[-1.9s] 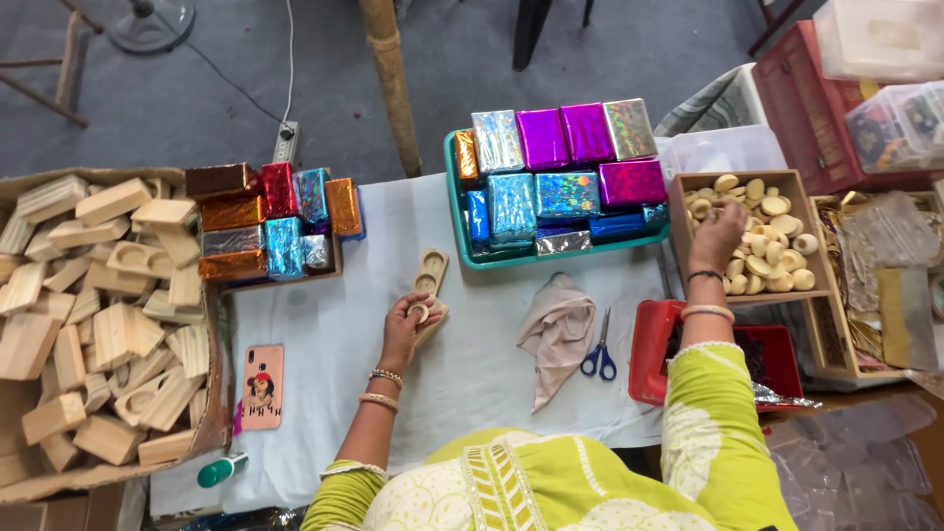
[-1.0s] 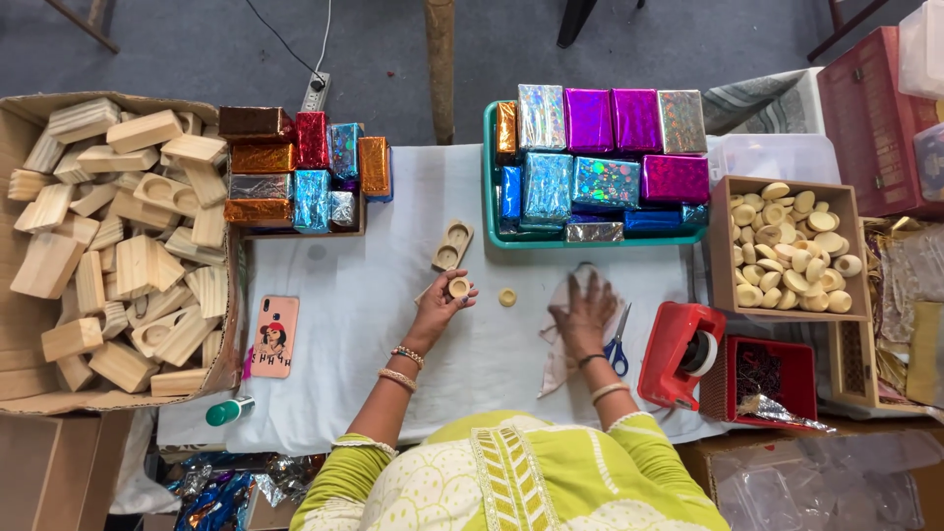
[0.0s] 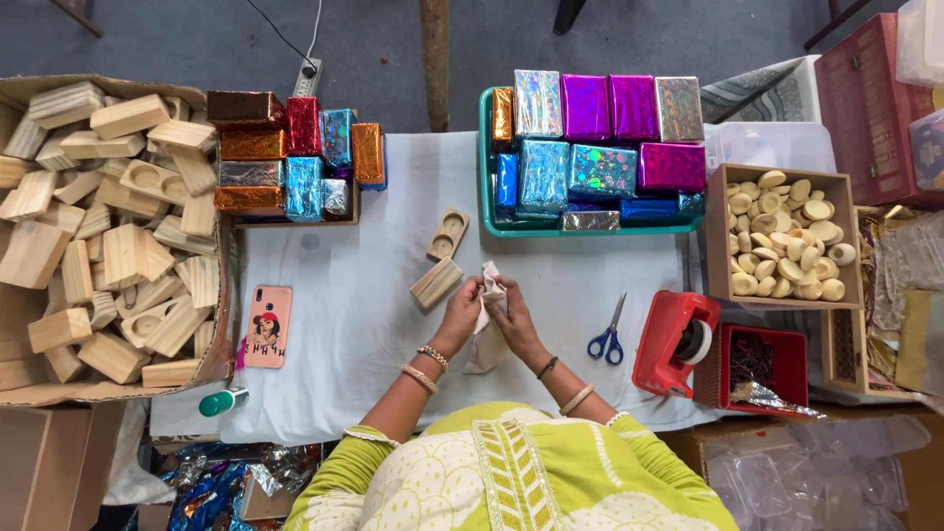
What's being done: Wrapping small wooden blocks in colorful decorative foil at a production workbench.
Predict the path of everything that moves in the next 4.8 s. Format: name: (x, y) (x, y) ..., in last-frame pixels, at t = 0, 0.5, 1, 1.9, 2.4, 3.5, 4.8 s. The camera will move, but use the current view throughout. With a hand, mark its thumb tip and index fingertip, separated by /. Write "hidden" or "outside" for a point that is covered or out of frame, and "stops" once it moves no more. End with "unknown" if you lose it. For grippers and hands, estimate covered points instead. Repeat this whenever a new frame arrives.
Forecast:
pale pink cloth: (488, 313) (535, 323) (540, 320) (531, 326) (519, 332) (546, 337) (543, 333)
wooden block lid: (435, 283) (435, 283) (435, 283) (435, 283) (435, 283) (435, 283) (462, 253)
left hand: (487, 294)/(494, 283) (449, 256)/(449, 252) (446, 235)/(441, 230) (496, 304)/(499, 269) (505, 298)/(505, 275) (464, 226)/(463, 215) (469, 284)/(448, 239)
right hand: (491, 304)/(499, 279) (540, 299)/(542, 284) (535, 297)/(538, 282) (528, 277)/(543, 268) (508, 292)/(513, 276) (547, 300)/(556, 283) (479, 281)/(478, 243)

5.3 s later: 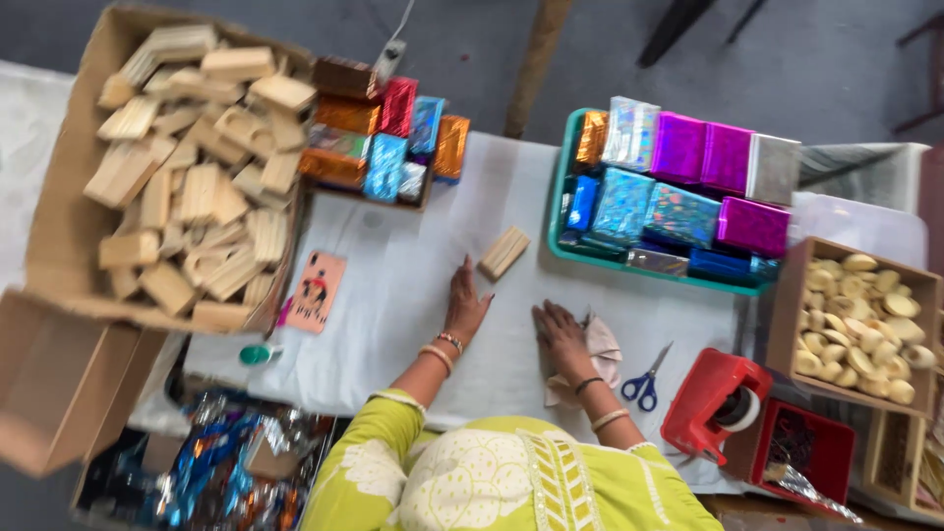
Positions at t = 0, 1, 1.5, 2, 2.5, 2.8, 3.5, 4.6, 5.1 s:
orange and silver foil sheet: hidden (295, 412) (283, 403) (460, 328) (521, 340) (527, 318) (517, 311) (514, 331) (521, 327)
left hand: (491, 295)/(466, 254) (298, 428)/(295, 432) (268, 420)/(269, 400) (434, 328)/(442, 322) (521, 335)/(524, 299) (512, 302)/(521, 293) (495, 304)/(497, 294) (488, 310)/(486, 308) (486, 313)/(480, 297)
right hand: (539, 339)/(535, 309) (537, 329)/(529, 299) (534, 333)/(529, 303) (477, 338)/(479, 311) (533, 320)/(534, 294) (561, 308)/(560, 295) (563, 302)/(565, 299) (561, 305)/(574, 279) (516, 323)/(536, 287)

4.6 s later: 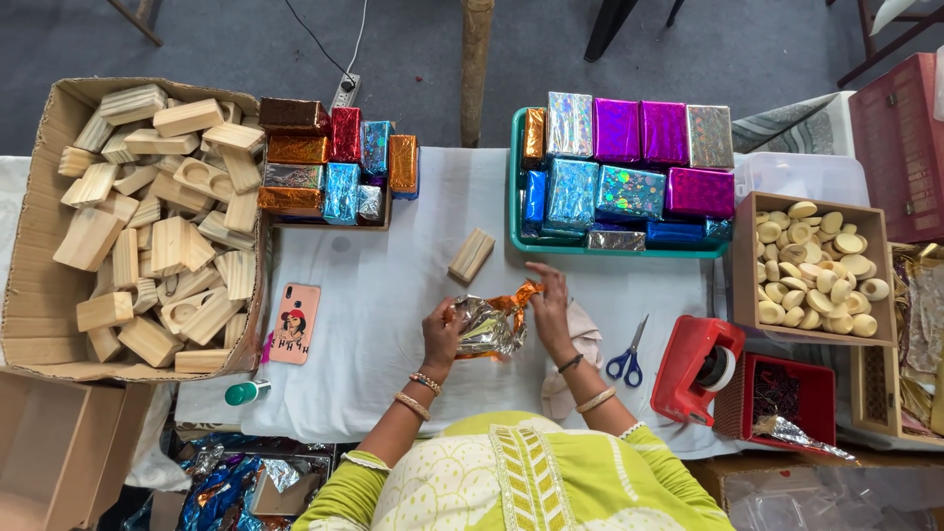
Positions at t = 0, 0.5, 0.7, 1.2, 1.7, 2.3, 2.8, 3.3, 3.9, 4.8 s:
left hand: (463, 306)/(461, 305) (459, 309)/(451, 294) (473, 312)/(467, 285) (483, 301)/(484, 290) (463, 287)/(462, 289) (481, 306)/(480, 299) (483, 304)/(479, 295) (474, 294)/(468, 286) (463, 303)/(466, 301) (453, 305)/(461, 297)
right hand: (531, 289)/(538, 262) (489, 311)/(502, 274) (496, 307)/(500, 281) (514, 298)/(512, 286) (522, 300)/(513, 297) (517, 289)/(520, 287) (500, 304)/(505, 295) (501, 317)/(512, 290) (522, 294)/(523, 291) (484, 303)/(479, 294)

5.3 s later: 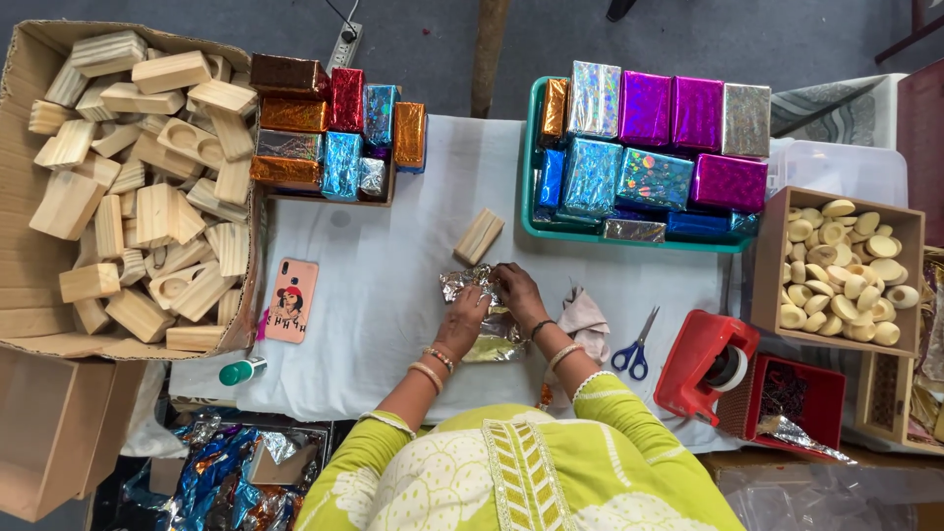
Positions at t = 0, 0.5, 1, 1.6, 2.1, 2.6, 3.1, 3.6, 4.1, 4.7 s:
orange and silver foil sheet: (488, 314) (493, 319) (497, 319) (500, 325) (500, 332) (499, 327) (501, 319) stops
right hand: (495, 287)/(493, 276) (503, 288)/(501, 276) (515, 277)/(521, 274) (527, 280)/(533, 279) (509, 300)/(510, 295) (550, 299)/(552, 291) (732, 403)/(740, 401) (714, 409)/(724, 408) (724, 417)/(729, 416) (703, 418)/(704, 421)

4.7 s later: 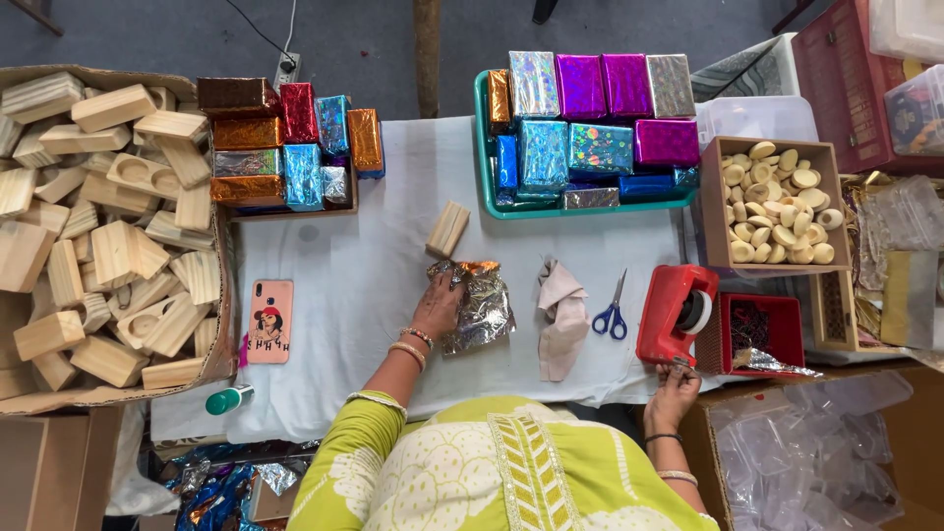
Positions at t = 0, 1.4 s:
right hand: (680, 364)/(682, 366) (458, 281)/(452, 271)

